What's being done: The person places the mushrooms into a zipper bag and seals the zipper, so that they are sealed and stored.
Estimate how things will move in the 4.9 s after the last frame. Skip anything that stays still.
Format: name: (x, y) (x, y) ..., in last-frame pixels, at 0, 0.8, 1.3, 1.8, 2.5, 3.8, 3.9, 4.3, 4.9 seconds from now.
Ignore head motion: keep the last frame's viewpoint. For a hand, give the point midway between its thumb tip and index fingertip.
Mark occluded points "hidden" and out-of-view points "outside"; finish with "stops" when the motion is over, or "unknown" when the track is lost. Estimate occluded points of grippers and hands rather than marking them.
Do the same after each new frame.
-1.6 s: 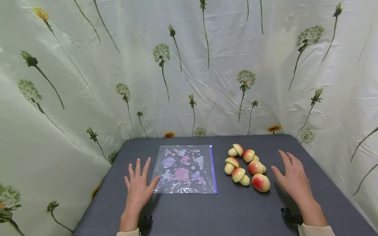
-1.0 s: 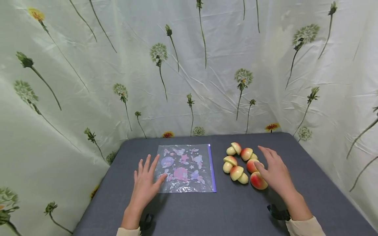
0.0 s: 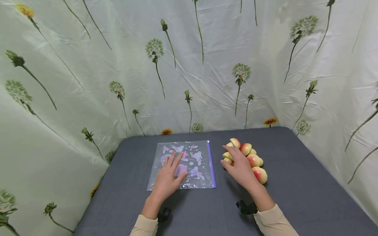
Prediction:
left hand: (184, 164) (193, 169) (191, 172) (191, 173) (189, 173) (200, 153) stops
right hand: (221, 154) (207, 166) (206, 169) (208, 168) (207, 164) (204, 155) stops

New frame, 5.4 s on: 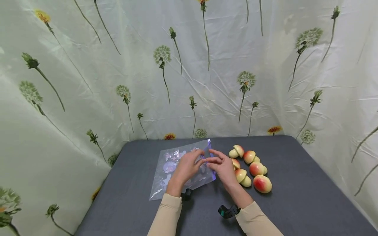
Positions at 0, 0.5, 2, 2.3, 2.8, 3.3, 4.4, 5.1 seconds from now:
left hand: (204, 160) (202, 158) (197, 158) (196, 159) (196, 158) (197, 158) (193, 155) (193, 154)
right hand: (207, 157) (206, 158) (228, 160) (235, 164) (237, 172) (238, 176) stops

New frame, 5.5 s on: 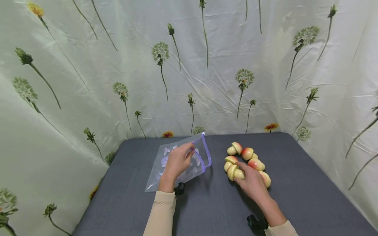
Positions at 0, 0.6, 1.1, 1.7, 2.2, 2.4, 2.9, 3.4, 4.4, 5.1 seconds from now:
clear patterned zipper bag with purple seal: (180, 162) (180, 162) (181, 163) (181, 163) (182, 164) (183, 165) (184, 166) (185, 165) stops
cream toy mushroom with red-tinted cap: (236, 173) (236, 167) (235, 162) (227, 157) (221, 154) (221, 152) (216, 151) (208, 151) (202, 155) (197, 160)
right hand: (236, 172) (235, 166) (233, 161) (225, 155) (219, 152) (218, 150) (211, 149) (205, 151) (200, 154) (197, 154)

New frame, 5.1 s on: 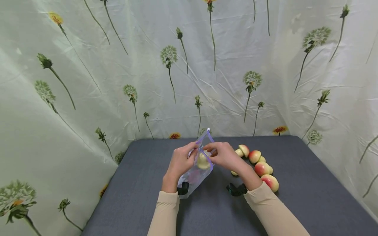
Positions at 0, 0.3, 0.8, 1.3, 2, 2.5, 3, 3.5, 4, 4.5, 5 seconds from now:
cream toy mushroom with red-tinted cap: (203, 161) (196, 167) (195, 168) stops
right hand: (203, 155) (205, 153) (210, 152) (220, 154) (230, 157) (232, 160) (233, 168) stops

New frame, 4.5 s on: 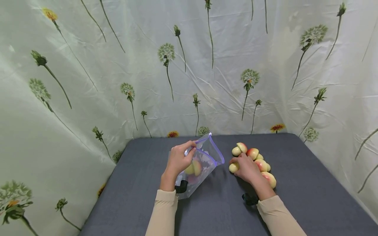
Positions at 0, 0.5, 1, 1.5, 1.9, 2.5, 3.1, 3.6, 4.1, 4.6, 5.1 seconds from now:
cream toy mushroom with red-tinted cap: (235, 167) (235, 165) (235, 164) (235, 163) (236, 161) (238, 158) (238, 157) (237, 156) (236, 154) (235, 153) (233, 152)
right hand: (233, 170) (233, 168) (232, 167) (233, 167) (234, 166) (233, 160) (233, 158) (232, 156) (231, 155) (230, 153) (228, 152)

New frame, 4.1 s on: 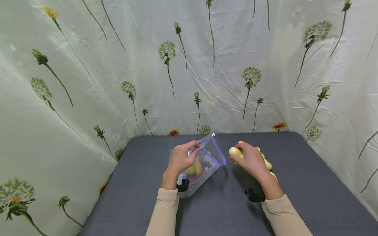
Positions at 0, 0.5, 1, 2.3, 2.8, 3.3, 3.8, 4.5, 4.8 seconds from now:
cream toy mushroom with red-tinted cap: (236, 153) (235, 152) (233, 151) (230, 150) (227, 148) (222, 147) (217, 146) (212, 146) (210, 147)
right hand: (232, 154) (231, 152) (228, 151) (225, 149) (221, 148) (216, 147) (211, 146) (206, 146) (206, 147)

